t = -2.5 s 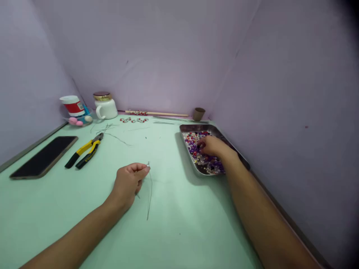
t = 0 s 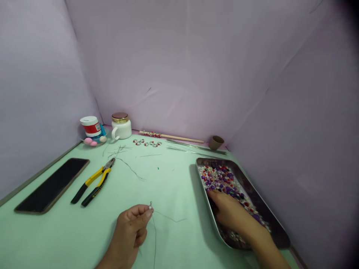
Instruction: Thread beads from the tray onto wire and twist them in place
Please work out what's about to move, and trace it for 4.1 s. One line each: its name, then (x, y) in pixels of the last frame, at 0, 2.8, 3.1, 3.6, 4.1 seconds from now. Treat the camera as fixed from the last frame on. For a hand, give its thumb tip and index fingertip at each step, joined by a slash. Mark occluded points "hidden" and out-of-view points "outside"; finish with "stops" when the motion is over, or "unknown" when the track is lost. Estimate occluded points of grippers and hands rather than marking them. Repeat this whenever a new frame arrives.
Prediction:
thin wire with beads: (151, 209) (166, 192) (166, 195) stops
metal tray of beads: (234, 200) (240, 217) (233, 221) stops
left hand: (154, 209)/(152, 216) (171, 196)/(166, 195) (168, 196)/(165, 195) (168, 199)/(166, 200) (169, 199)/(167, 199)
right hand: (224, 213)/(206, 204) outside (233, 243)/(231, 250) (211, 210)/(194, 196) (245, 206)/(231, 203)

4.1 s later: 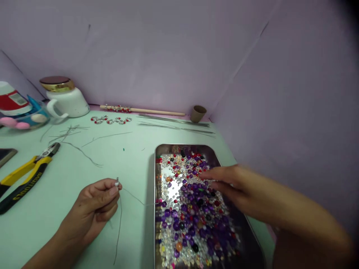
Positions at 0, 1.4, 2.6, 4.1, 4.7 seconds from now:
right hand: (216, 182)/(201, 180) (210, 188)/(198, 184) (210, 201)/(197, 196) (200, 212)/(186, 214) (208, 205)/(192, 200)

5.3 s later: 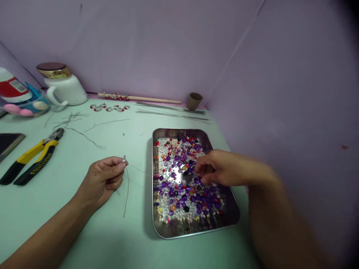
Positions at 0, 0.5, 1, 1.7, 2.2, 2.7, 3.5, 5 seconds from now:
right hand: (205, 179)/(199, 177) (217, 163)/(210, 161) (212, 161)/(206, 165) (215, 158)/(203, 156) (211, 156)/(199, 157) (210, 162)/(199, 162) (203, 153)/(187, 144) (191, 156)/(181, 154)

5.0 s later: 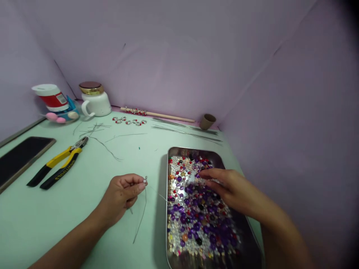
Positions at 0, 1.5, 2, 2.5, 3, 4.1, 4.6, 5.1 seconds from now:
thin wire with beads: (145, 182) (145, 182) (146, 181) (146, 182) (146, 181) (146, 181) (148, 182) (122, 189)
small clear bead: hidden hidden hidden hidden hidden hidden (190, 260) outside
left hand: (146, 183)/(145, 186) (145, 185)/(144, 184) (146, 184)/(145, 183) (145, 184)/(145, 183) (146, 185)/(145, 183) (147, 186)/(145, 183) (148, 185)/(145, 185) (125, 192)/(118, 197)
right hand: (208, 182)/(196, 177) (210, 177)/(202, 178) (202, 177)/(195, 179) (204, 180)/(199, 180) (205, 181)/(202, 181) (206, 179)/(203, 181) (195, 257)/(189, 264) outside

